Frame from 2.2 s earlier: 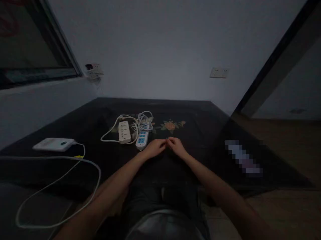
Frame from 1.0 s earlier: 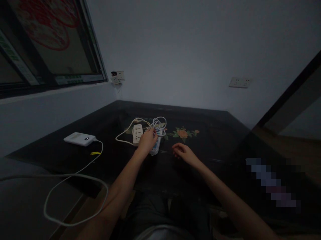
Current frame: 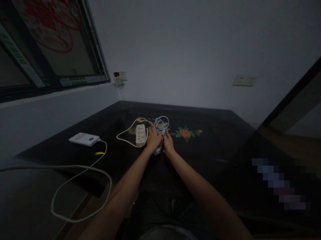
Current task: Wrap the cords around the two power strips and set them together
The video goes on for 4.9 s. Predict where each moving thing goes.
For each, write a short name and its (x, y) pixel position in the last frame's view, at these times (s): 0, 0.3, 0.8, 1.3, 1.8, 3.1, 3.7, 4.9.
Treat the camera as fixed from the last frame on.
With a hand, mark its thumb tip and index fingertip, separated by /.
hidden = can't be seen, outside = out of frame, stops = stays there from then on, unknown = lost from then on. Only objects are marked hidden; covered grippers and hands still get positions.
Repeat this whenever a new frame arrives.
white power strip with blue sockets and cord: (160, 142) (165, 144) (186, 141) (192, 151) (189, 158) (186, 161) stops
left hand: (160, 133)/(155, 123) (162, 135)/(159, 124) (177, 135)/(175, 121) (185, 144)/(177, 124) (183, 145)/(180, 136) (179, 143)/(177, 134) (179, 142)/(179, 138) (177, 140)/(176, 138)

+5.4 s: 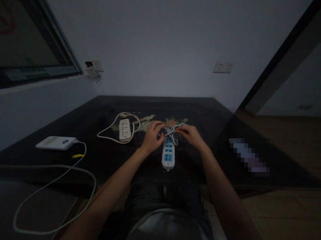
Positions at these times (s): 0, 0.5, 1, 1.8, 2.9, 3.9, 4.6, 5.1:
left hand: (163, 133)/(167, 126) (165, 134)/(166, 132) (162, 132)/(164, 128) (160, 130)/(163, 123) unknown
right hand: (177, 132)/(173, 131) (171, 135)/(170, 133) (181, 126)/(179, 128) (189, 121)/(189, 120) (189, 123)/(187, 125) (185, 129)/(186, 129) (187, 125)/(186, 124) (182, 121)/(181, 118)

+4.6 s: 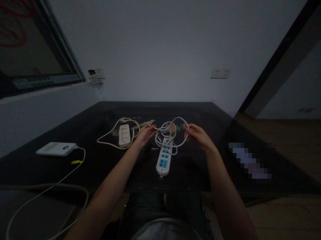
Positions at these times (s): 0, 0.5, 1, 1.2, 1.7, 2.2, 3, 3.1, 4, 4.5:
left hand: (154, 126)/(153, 126) (157, 132)/(158, 133) (156, 146)/(158, 139) (155, 141)/(157, 139) (154, 142)/(154, 131) (142, 130)/(147, 129) (157, 147)/(153, 146) (160, 145)/(159, 141) (151, 124)/(152, 122) (158, 115)/(161, 118)
right hand: (186, 131)/(185, 129) (180, 127)/(179, 124) (174, 117)/(176, 116) (177, 117)/(180, 116) (190, 126)/(193, 126) (194, 128)/(196, 127) (158, 91)/(164, 94) (146, 94)/(155, 96) (156, 99)/(155, 99) (160, 139)/(154, 137)

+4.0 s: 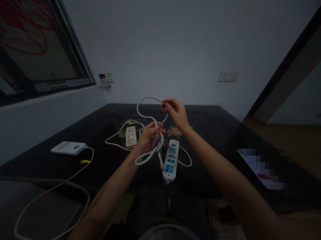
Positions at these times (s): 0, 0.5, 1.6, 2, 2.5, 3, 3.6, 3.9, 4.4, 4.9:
left hand: (160, 127)/(160, 126) (168, 119)/(169, 122) (140, 104)/(134, 111) (157, 125)/(157, 129) (133, 93)/(130, 83) (135, 60)/(143, 56) (148, 117)/(149, 113) (158, 134)/(158, 129) (179, 128)/(174, 132) (165, 126)/(159, 129)
right hand: (166, 103)/(164, 103) (168, 142)/(162, 140) (186, 127)/(188, 135) (186, 126)/(185, 132) (189, 127)/(188, 133) (194, 124)/(193, 131) (197, 123)/(191, 125) (188, 127)/(183, 125) (176, 138)/(173, 137) (173, 128)/(174, 130)

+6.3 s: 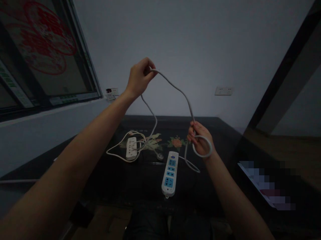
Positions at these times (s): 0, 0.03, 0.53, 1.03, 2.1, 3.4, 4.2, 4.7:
left hand: (158, 73)/(154, 73) (158, 72)/(154, 71) (166, 64)/(157, 65) (164, 58)/(159, 67) (161, 152)/(155, 154) (152, 117)/(147, 120) (166, 155)/(166, 155) (182, 171)/(173, 164)
right hand: (194, 123)/(191, 125) (194, 123)/(192, 125) (209, 120)/(206, 123) (191, 145)/(187, 137) (187, 142)/(184, 145) (220, 132)/(217, 141) (201, 129)/(199, 133) (196, 139)/(191, 136)

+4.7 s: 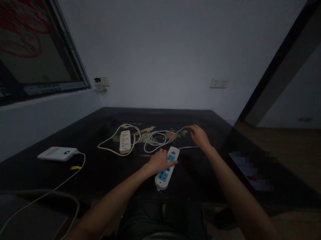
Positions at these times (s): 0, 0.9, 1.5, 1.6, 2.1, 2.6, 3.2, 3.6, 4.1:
white power strip with blue sockets and cord: (168, 167) (162, 154) (166, 158) (167, 158) (168, 167) (157, 148) (156, 149) (160, 155) (168, 165)
left hand: (177, 162)/(168, 155) (163, 160)/(168, 137) (171, 169)/(171, 138) (172, 169)/(172, 140) (168, 173)/(177, 157) (163, 148)/(159, 138) (161, 148)/(161, 142) (165, 158)/(166, 151) (169, 173)/(172, 162)
right hand: (191, 130)/(186, 128) (177, 144)/(173, 140) (175, 142)/(173, 142) (175, 143)/(173, 142) (173, 147)/(170, 148) (175, 151)/(173, 150) (201, 145)/(203, 148) (190, 148)/(192, 151) (178, 143)/(181, 147)

